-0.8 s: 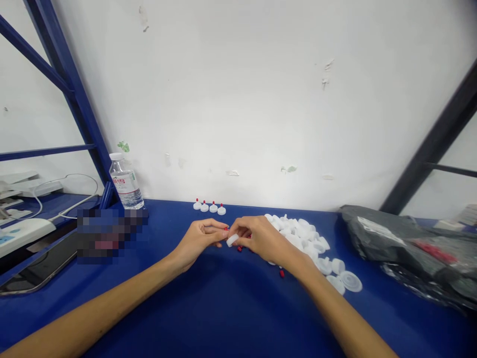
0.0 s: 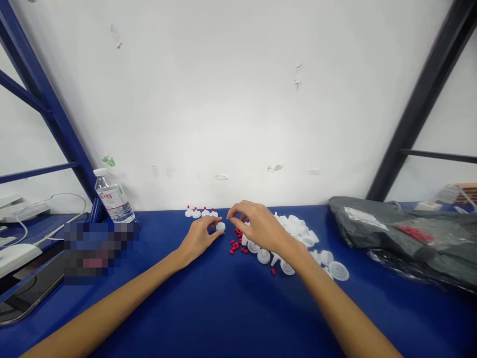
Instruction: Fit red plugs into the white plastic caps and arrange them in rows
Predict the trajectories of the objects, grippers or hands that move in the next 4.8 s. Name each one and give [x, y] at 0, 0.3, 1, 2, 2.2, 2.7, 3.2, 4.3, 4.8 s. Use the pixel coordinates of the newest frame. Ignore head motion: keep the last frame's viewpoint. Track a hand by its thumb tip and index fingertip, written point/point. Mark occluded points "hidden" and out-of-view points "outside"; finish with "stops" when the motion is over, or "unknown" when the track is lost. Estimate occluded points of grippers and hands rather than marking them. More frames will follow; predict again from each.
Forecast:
white plastic nozzle cap: [221, 227] [221, 215] [221, 216] [220, 220] [221, 220] [220, 224] [221, 224] [219, 217] [217, 212]
small red plug: hidden hidden hidden hidden hidden hidden [216, 217] [218, 211] [216, 206]
left hand: [224, 230]/[223, 220] [225, 217]/[225, 214] [223, 217]/[224, 211] [219, 221]/[222, 215] [219, 222]/[221, 216] [218, 225]/[219, 215] [218, 226]/[220, 214] [212, 228]/[216, 224] [211, 228]/[217, 225]
right hand: [235, 219]/[229, 220] [237, 218]/[231, 219] [241, 230]/[243, 229] [228, 209]/[230, 204] [222, 214]/[224, 208] [223, 214]/[224, 213] [218, 221]/[218, 220] [219, 212]/[220, 212] [223, 205]/[223, 201]

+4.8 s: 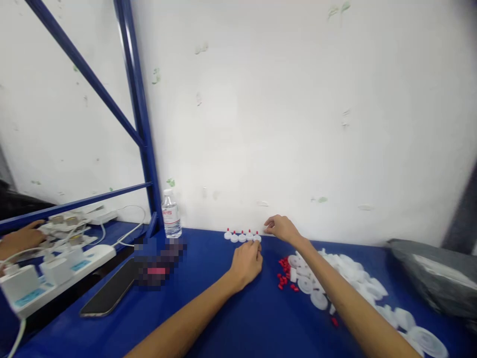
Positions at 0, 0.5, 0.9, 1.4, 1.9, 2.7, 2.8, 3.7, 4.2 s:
white plastic nozzle cap: hidden [297, 259] [296, 270] [307, 243] [302, 248] [290, 259] [290, 259] [286, 260] [231, 235]
small red plug: hidden hidden [285, 273] [278, 265] [272, 257] [279, 258] [279, 258] [280, 253] [231, 229]
left hand: [258, 253]/[263, 252] [274, 271]/[278, 270] [280, 274]/[287, 275] [274, 266]/[279, 265] [273, 256]/[270, 255] [281, 258]/[277, 257] [281, 259]/[277, 257] [279, 253]/[277, 251] [229, 234]/[231, 232]
right hand: [267, 231]/[266, 226] [299, 267]/[298, 264] [293, 276]/[291, 267] [306, 245]/[300, 235] [299, 254]/[294, 240] [292, 260]/[287, 254] [291, 261]/[286, 255] [285, 265]/[283, 255] [298, 255]/[286, 246]

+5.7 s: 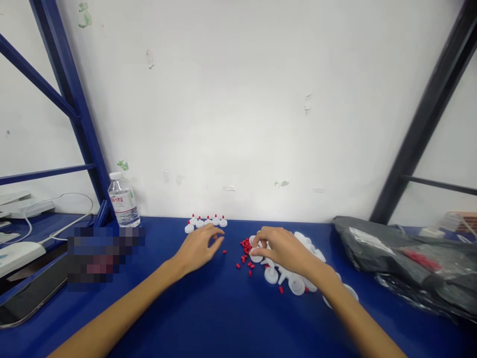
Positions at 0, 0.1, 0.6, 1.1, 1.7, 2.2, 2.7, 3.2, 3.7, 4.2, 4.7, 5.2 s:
white plastic nozzle cap: [256, 255] [253, 250] [247, 250] [244, 249] [242, 249] [233, 243] [204, 236] [201, 232] stops
small red plug: [224, 253] [225, 251] [226, 243] [228, 242] [234, 246] [227, 236] [204, 229] [201, 225] stops
left hand: [221, 238]/[223, 235] [229, 250]/[231, 244] [228, 244]/[229, 246] [230, 236]/[231, 240] [236, 243]/[236, 246] [229, 235]/[228, 235] [201, 231]/[207, 230] [201, 226]/[204, 224] [210, 229]/[214, 226] [239, 269]/[241, 269] [235, 253]/[238, 251] [226, 234]/[225, 237]
right hand: [250, 251]/[256, 252] [251, 248]/[254, 247] [247, 256]/[245, 250] [246, 256]/[242, 244] [242, 258]/[241, 245] [240, 249]/[237, 235] [250, 236]/[243, 233] [250, 236]/[242, 233] [259, 226]/[257, 224] [257, 248]/[259, 250] [257, 241]/[257, 244] [253, 236]/[249, 225]

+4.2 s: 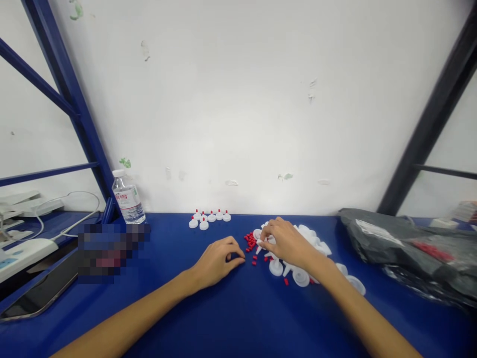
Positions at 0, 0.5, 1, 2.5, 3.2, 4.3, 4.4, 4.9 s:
white plastic nozzle cap: [259, 235] [258, 234] [257, 229] [244, 237] [232, 227] [214, 229] stops
small red plug: hidden hidden [229, 234] [235, 236] [228, 219] [214, 221] stops
left hand: [243, 262]/[246, 262] [239, 247]/[242, 244] [229, 228]/[229, 231] [234, 234]/[237, 236] [227, 224]/[228, 217] [214, 223]/[215, 215] [213, 222]/[215, 217] [222, 232]/[224, 234]
right hand: [260, 242]/[263, 243] [260, 234]/[260, 238] [257, 230]/[252, 219] [244, 240]/[238, 230] [250, 221]/[242, 218] [251, 221]/[247, 229] [253, 220]/[250, 227] [264, 212]/[261, 229]

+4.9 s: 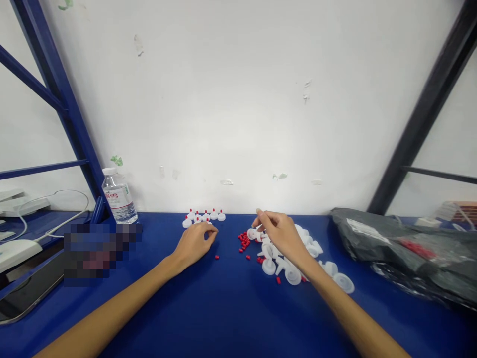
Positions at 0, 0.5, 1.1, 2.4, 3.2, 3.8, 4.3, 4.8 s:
white plastic nozzle cap: hidden hidden hidden [259, 229] [240, 240] [238, 238] [237, 243] [234, 239]
small red plug: [217, 258] hidden hidden [227, 247] [228, 243] [227, 240] [228, 242] [228, 234]
left hand: [216, 232]/[218, 234] [224, 252]/[217, 256] [229, 252]/[219, 258] [229, 250]/[232, 248] [232, 245]/[232, 245] [230, 241]/[232, 240] [228, 242]/[232, 243] [230, 234]/[230, 231]
right hand: [257, 211]/[255, 229] [258, 233]/[259, 230] [259, 223]/[260, 224] [259, 223]/[256, 223] [241, 241]/[240, 238] [240, 243]/[241, 234] [239, 249]/[243, 240] [238, 241]/[235, 229]

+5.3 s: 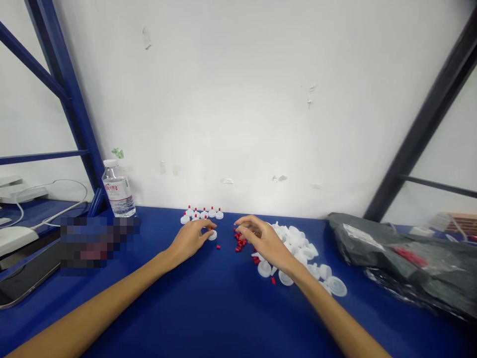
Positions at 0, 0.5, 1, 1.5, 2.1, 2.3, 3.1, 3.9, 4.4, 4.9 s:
white plastic nozzle cap: [212, 235] [213, 235] [217, 227] stops
white plastic nozzle cap: [244, 227] [244, 227] [244, 227] [244, 227] [244, 227] [244, 227] [246, 228] [235, 234] stops
small red plug: [218, 247] [218, 247] [218, 247] hidden hidden hidden hidden [224, 237] stops
left hand: [214, 231]/[217, 228] [212, 226]/[213, 222] [217, 236]/[221, 230] [224, 246]/[220, 242] [226, 245]/[219, 246] [225, 244]/[223, 244] [224, 237]/[224, 240] [226, 238]/[230, 237] [226, 235]/[226, 230] [227, 236]/[228, 236]
right hand: [242, 228]/[236, 226] [242, 226]/[237, 227] [241, 227]/[235, 226] [257, 226]/[252, 222] [248, 234]/[246, 234] [244, 230]/[242, 228] [249, 226]/[242, 225] [235, 236]/[230, 228] [232, 238]/[233, 228] [231, 242]/[235, 234]

